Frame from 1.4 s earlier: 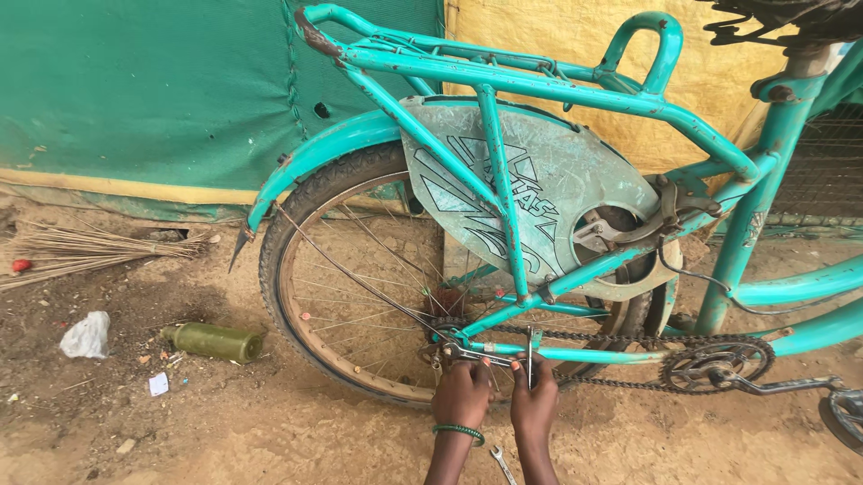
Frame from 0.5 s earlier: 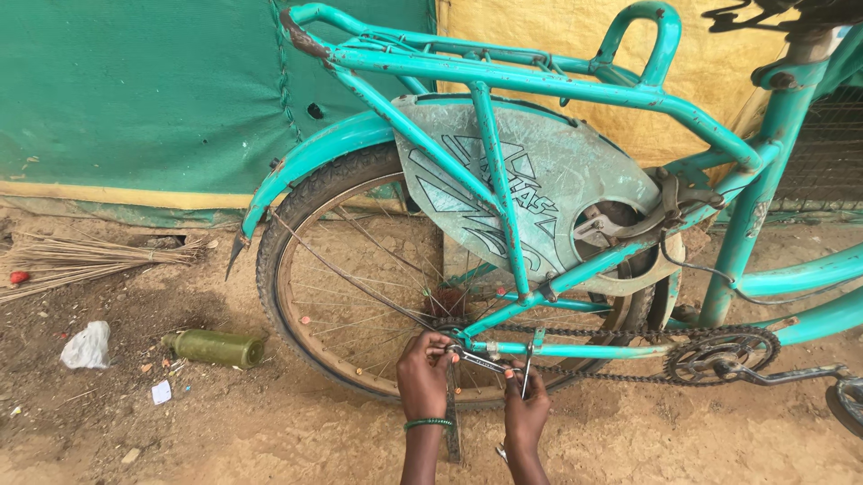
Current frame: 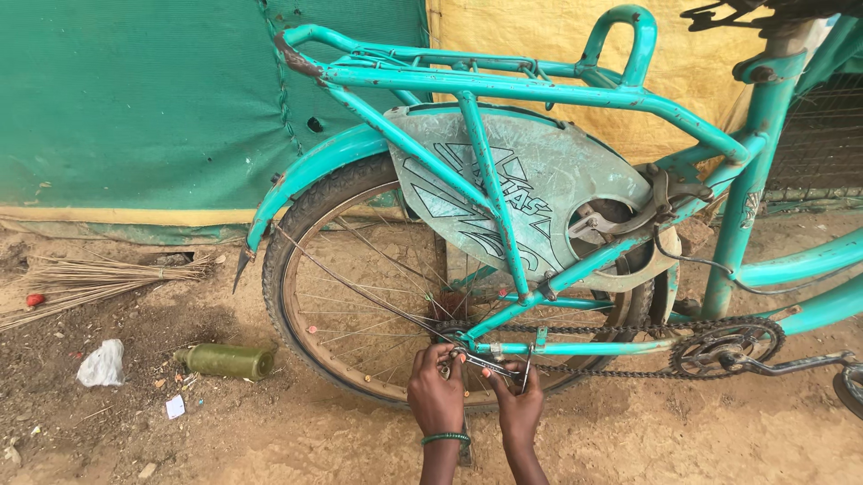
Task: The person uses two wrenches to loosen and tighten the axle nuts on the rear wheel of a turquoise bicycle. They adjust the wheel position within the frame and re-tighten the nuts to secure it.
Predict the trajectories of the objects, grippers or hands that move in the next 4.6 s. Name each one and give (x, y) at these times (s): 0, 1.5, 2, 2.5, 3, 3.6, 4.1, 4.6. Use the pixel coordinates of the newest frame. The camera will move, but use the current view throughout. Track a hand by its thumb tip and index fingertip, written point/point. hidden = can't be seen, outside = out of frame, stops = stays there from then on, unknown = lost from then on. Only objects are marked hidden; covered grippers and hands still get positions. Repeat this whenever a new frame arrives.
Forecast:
steel ring wrench: (485, 364) (480, 365) (478, 373) (474, 378) (476, 372) (469, 372) stops
silver open-ended wrench: (526, 370) (523, 378) (508, 388) (501, 391) (509, 389) (500, 384) stops
left hand: (458, 359)/(448, 350) (456, 359)/(431, 343) (461, 362)/(429, 346) (462, 369)/(430, 348) stops
right hand: (488, 372)/(506, 369) (475, 368)/(502, 372) (472, 374)/(490, 368) (474, 386)/(479, 385) (481, 384)/(487, 382) (473, 381)/(475, 377) stops

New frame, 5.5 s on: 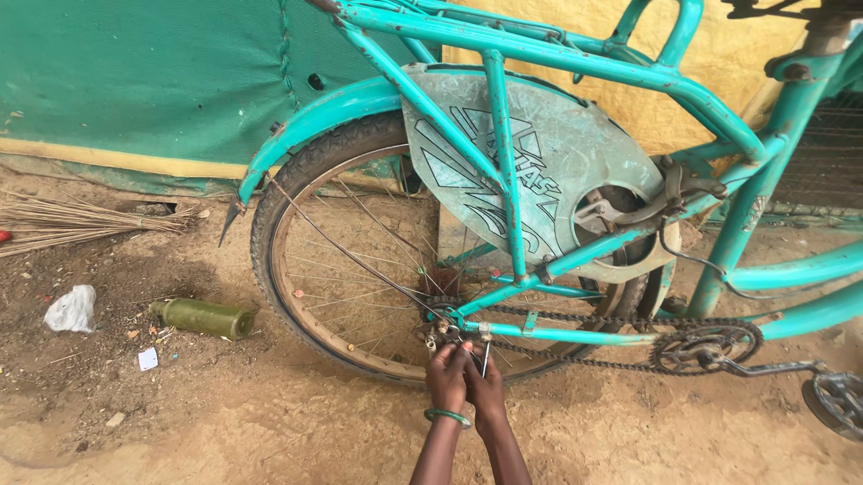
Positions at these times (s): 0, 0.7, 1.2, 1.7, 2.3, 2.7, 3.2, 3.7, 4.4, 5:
steel ring wrench: (460, 342) (470, 352) stops
silver open-ended wrench: (485, 358) hidden hidden hidden hidden hidden (506, 395) (530, 422) (505, 419) (495, 396)
right hand: (466, 358)/(465, 349) (529, 397)/(516, 386) (515, 397)/(505, 396) (491, 384)/(489, 384) (513, 397)/(513, 396) (513, 380)/(508, 383) (490, 398)/(479, 399) (528, 401)/(512, 406) (496, 411)/(492, 410) (482, 402)/(484, 396)

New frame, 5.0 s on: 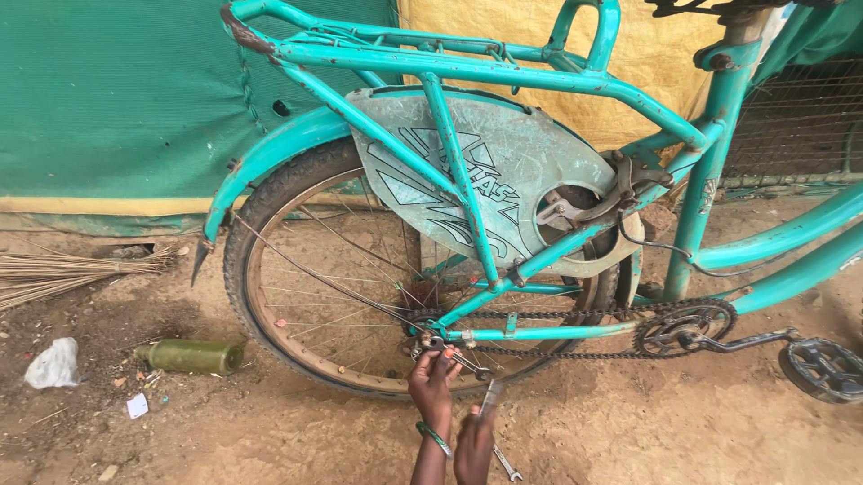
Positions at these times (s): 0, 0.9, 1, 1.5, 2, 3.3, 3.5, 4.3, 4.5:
steel ring wrench: (461, 360) (469, 355) (472, 354) (471, 353) (473, 343) (462, 339) (468, 339) (440, 334) (436, 334)
silver open-ended wrench: (487, 403) (493, 409) (501, 404) (535, 364) (534, 325) (520, 302) (531, 307) (489, 294) (484, 290)
left hand: (446, 349)/(448, 347) (449, 348)/(448, 347) (450, 347)/(450, 347) (450, 349)/(446, 346) (445, 341)/(442, 340) (433, 348)/(437, 353) (421, 361)/(428, 361) (399, 348)/(399, 341) (404, 349)/(404, 341)
right hand: (474, 411)/(476, 404) (483, 402)/(477, 409) (493, 403)/(484, 409) (522, 372)/(513, 372) (522, 336)/(513, 332) (512, 309)/(504, 324) (526, 312)/(517, 326) (488, 301)/(479, 317) (479, 298)/(469, 316)

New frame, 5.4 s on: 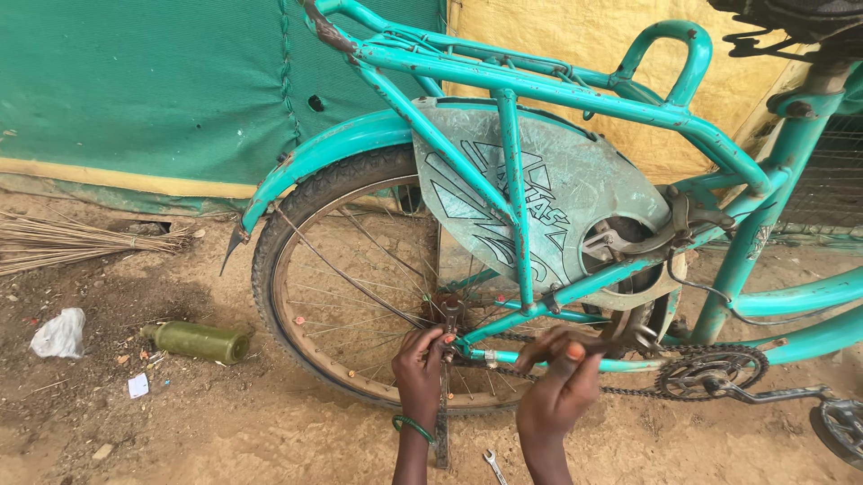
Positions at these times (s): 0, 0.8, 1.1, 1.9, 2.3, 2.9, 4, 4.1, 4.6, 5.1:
silver open-ended wrench: (607, 345) (510, 329) (470, 331) (547, 335) (538, 325) (559, 310) (502, 319) (502, 324) (469, 313) (475, 307)
right hand: (577, 351)/(551, 344) (509, 362)/(504, 361) (468, 350)/(470, 362) (534, 364)/(521, 357) (526, 360)/(520, 362) (549, 347)/(532, 357) (505, 342)/(510, 309) (499, 341)/(511, 302) (478, 347)/(482, 307) (480, 347)/(487, 308)

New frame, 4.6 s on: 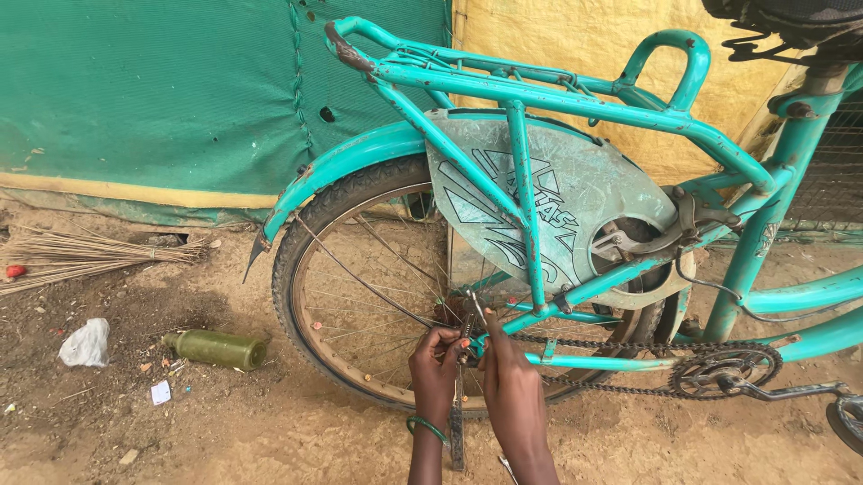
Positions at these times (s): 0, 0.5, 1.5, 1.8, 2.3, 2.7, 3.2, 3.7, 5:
silver open-ended wrench: (481, 317) (487, 311) (485, 311) (480, 312) (482, 318) (485, 325) (495, 336) (478, 344) (494, 329)
right hand: (492, 351)/(495, 311) (493, 351)/(499, 311) (499, 357)/(499, 309) (493, 358)/(492, 313) (498, 354)/(493, 316) (496, 355)/(490, 321) (498, 344)/(497, 321) (485, 353)/(482, 337) (472, 337)/(480, 315)

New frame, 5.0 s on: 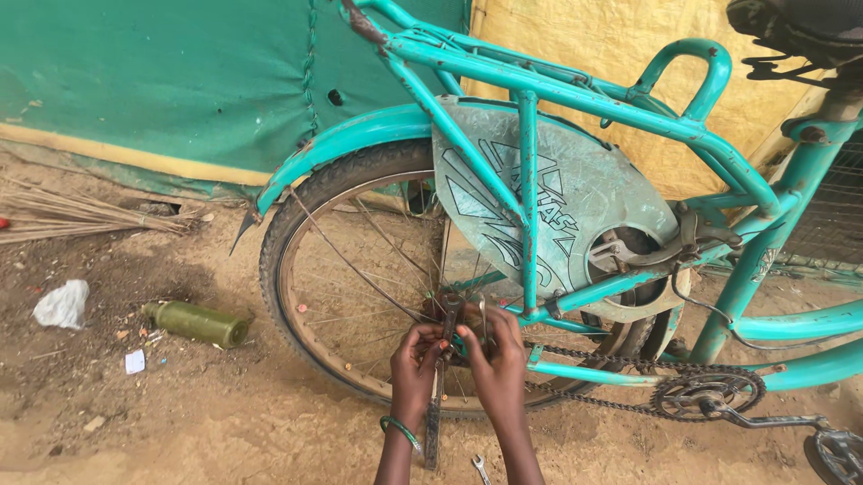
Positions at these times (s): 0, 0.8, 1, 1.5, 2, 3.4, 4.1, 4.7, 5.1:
steel ring wrench: (449, 326) (429, 324) (452, 328) (463, 327) (450, 314) (476, 300) (484, 342) (494, 350) (435, 330)
silver open-ended wrench: (484, 323) (446, 322) (482, 316) (483, 317) (474, 326) (582, 340) (579, 352) (610, 362) (613, 365)
left hand: (444, 341)/(442, 333) (391, 322)/(397, 313) (435, 313)/(444, 302) (462, 319)/(465, 302) (466, 308)/(456, 316) (484, 300)/(481, 326) (524, 339)/(517, 349) (532, 355)/(518, 372) (420, 311)/(431, 340)
right hand: (461, 329)/(471, 308) (433, 330)/(425, 335) (465, 328)/(457, 328) (466, 330)/(459, 324) (461, 334)/(454, 327) (572, 323)/(563, 317) (579, 323)/(572, 319) (615, 329)/(604, 324) (618, 334)/(610, 328)

